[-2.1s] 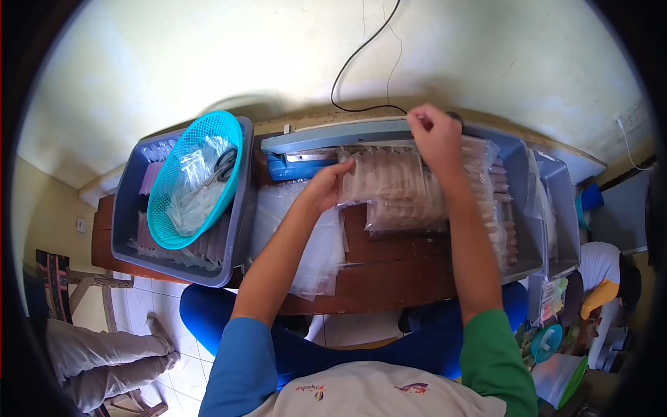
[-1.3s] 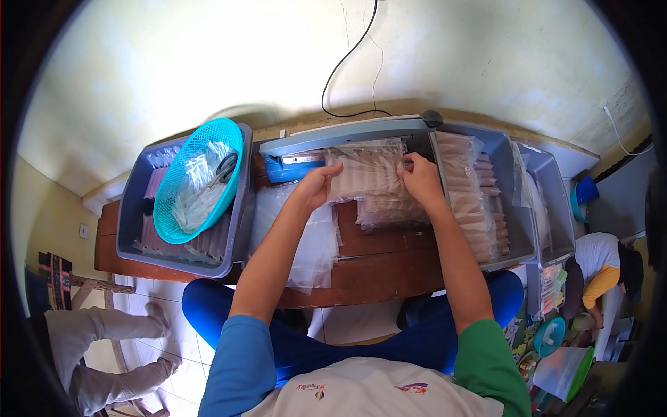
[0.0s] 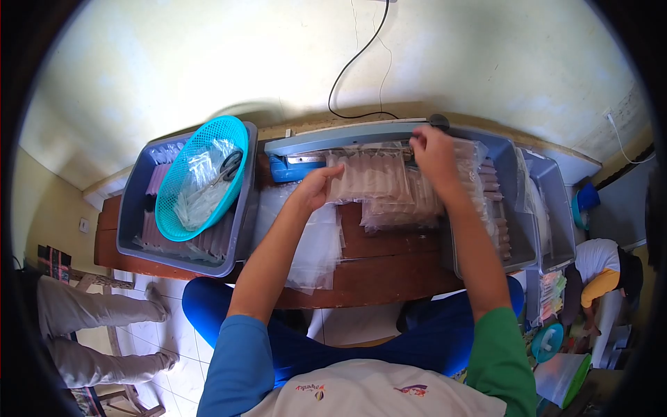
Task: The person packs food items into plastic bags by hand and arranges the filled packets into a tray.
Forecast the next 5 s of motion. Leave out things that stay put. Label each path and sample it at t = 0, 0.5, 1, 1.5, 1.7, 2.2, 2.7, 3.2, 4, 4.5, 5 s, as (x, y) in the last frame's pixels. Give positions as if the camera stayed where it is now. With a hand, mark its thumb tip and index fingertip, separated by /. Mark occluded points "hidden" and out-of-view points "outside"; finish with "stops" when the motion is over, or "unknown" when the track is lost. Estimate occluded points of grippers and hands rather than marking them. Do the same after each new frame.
right hand: (411, 140)/(415, 131) (400, 122)/(396, 123) (404, 123)/(396, 127) (382, 132)/(384, 129) (385, 190)/(382, 174) (421, 151)/(422, 126) (432, 156)/(437, 127) (434, 156)/(436, 130) stops

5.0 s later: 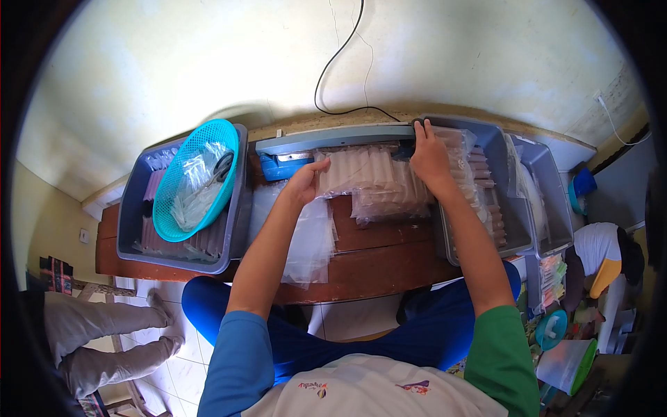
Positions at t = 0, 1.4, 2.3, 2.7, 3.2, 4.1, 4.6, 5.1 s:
clear plastic packet of brown sticks: (355, 171) (356, 171) (357, 170) (355, 169) (356, 169) (356, 166) (360, 187) (354, 235)
left hand: (327, 158)/(334, 161) (328, 158)/(335, 161) (328, 158)/(335, 162) (328, 158)/(336, 161) (328, 158)/(337, 160) (326, 155)/(333, 158) (334, 186)/(337, 178) (332, 242)/(334, 221)
right hand: (420, 148)/(419, 122) (420, 147)/(420, 121) (420, 148)/(420, 122) (421, 149)/(420, 120) (415, 151)/(425, 122) (378, 157)/(384, 160) (392, 201)/(391, 179) (385, 244)/(382, 224)

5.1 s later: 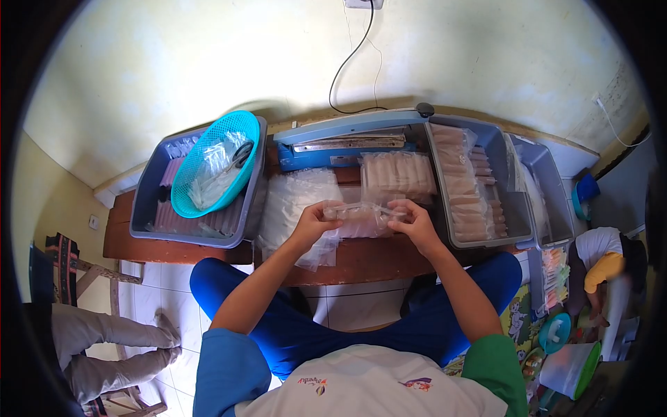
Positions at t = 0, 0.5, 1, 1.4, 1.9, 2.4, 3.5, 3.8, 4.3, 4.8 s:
clear plastic packet of brown sticks: (362, 217) (361, 221) (366, 220) (366, 222) (364, 224) (362, 224) (414, 200) (447, 197) (473, 197) (473, 207)
left hand: (341, 224)/(344, 205) (342, 216)/(344, 213) (340, 212)/(342, 210) (340, 216)/(340, 214) (337, 217)/(338, 215) (344, 235)/(342, 216) (393, 182)/(394, 174) (422, 180)/(419, 162) (456, 176)/(456, 161) (458, 178)/(466, 168)
right hand: (390, 225)/(388, 207) (390, 219)/(390, 215) (397, 212)/(398, 211) (396, 221)/(397, 213) (390, 225)/(390, 217) (387, 230)/(387, 217) (441, 215)/(440, 202) (473, 204)/(470, 194) (495, 205)/(494, 200) (494, 220)/(504, 210)

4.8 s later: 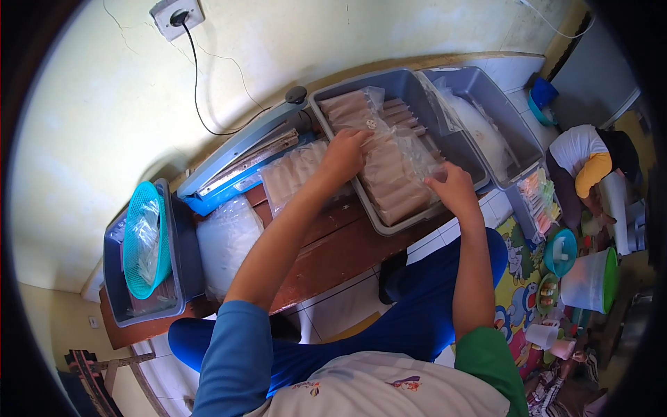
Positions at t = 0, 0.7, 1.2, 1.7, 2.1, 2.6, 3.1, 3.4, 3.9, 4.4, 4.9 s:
clear plastic bag: hidden hidden hidden hidden hidden (239, 248) (233, 249) (233, 246) (236, 230) (246, 235) (255, 230)
left hand: (366, 151)/(373, 135) (372, 156)/(374, 140) (354, 181)/(349, 157) (274, 243)/(269, 224) (247, 284)/(243, 268) (252, 280)/(247, 268) (253, 276)/(247, 260) (235, 260)/(230, 247) (228, 255)/(224, 255) (238, 257)/(234, 254) (246, 269)/(241, 262)
right hand: (429, 182)/(439, 163) (412, 188)/(418, 182) (414, 174)/(421, 167) (349, 198)/(348, 190) (283, 264)/(278, 259) (270, 284)/(266, 279) (255, 260)/(254, 256) (245, 239)/(244, 235) (260, 227)/(258, 221) (263, 271)/(253, 264) (251, 252)/(235, 229)

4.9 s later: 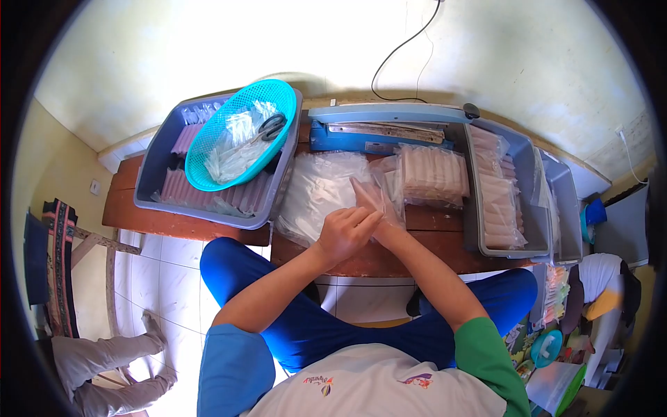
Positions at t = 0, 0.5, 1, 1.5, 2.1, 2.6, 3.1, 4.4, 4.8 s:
clear plastic bag: (372, 191) (371, 190) (372, 193) (363, 184) (359, 180) stops
single wrapped brown stick: hidden hidden hidden hidden hidden hidden (522, 206) (534, 195) (515, 193)
left hand: (374, 221)/(378, 213) (369, 218)/(380, 206) (357, 212)/(369, 196) (352, 216)/(365, 203) (408, 232)/(413, 206) (499, 209)/(502, 197) (519, 207)/(521, 203) (525, 208)/(527, 201) (501, 205)/(505, 187)
right hand: (357, 209)/(354, 180) (354, 198)/(355, 169) (361, 212)/(355, 187) (371, 229)/(367, 208) (441, 231)/(443, 211) (531, 214)/(530, 208) (525, 212)/(521, 202) (539, 192)/(541, 191) (529, 189)/(531, 191)

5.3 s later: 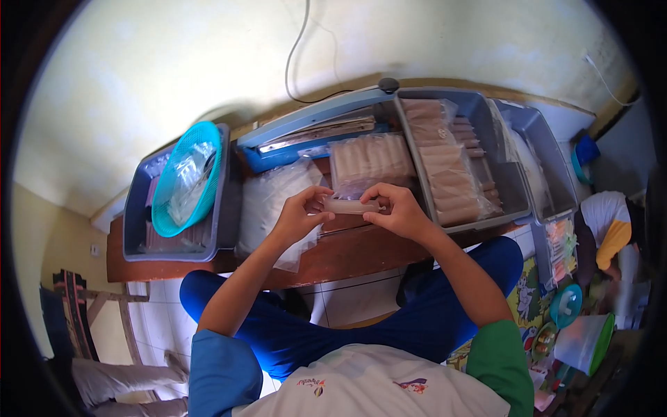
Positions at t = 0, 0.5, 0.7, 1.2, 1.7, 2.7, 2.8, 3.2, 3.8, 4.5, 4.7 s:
clear plastic bag: (294, 191) (303, 194) (303, 196) (301, 196) (318, 198) (308, 201) stops
single wrapped brown stick: (349, 206) (327, 226) (331, 222) (313, 236) (309, 240) (279, 230) (278, 231) (277, 221) (276, 217) (268, 209) (269, 207)
left hand: (332, 217)/(331, 195) (307, 242)/(307, 230) (305, 236)/(305, 231) (302, 221)/(302, 220) (308, 224)/(307, 220) (313, 230)/(312, 226) (313, 230)/(312, 226) (314, 230)/(313, 226) (311, 227)/(310, 223) (309, 227)/(307, 222) (309, 226)/(305, 220)
right hand: (368, 214)/(367, 202) (350, 225)/(350, 215) (353, 223)/(354, 213) (340, 239)/(344, 232) (331, 247)/(336, 238) (311, 253)/(309, 246) (312, 254)/(307, 246) (313, 249)/(309, 243) (306, 238)/(302, 227) (296, 229)/(292, 213) (304, 240)/(304, 229)

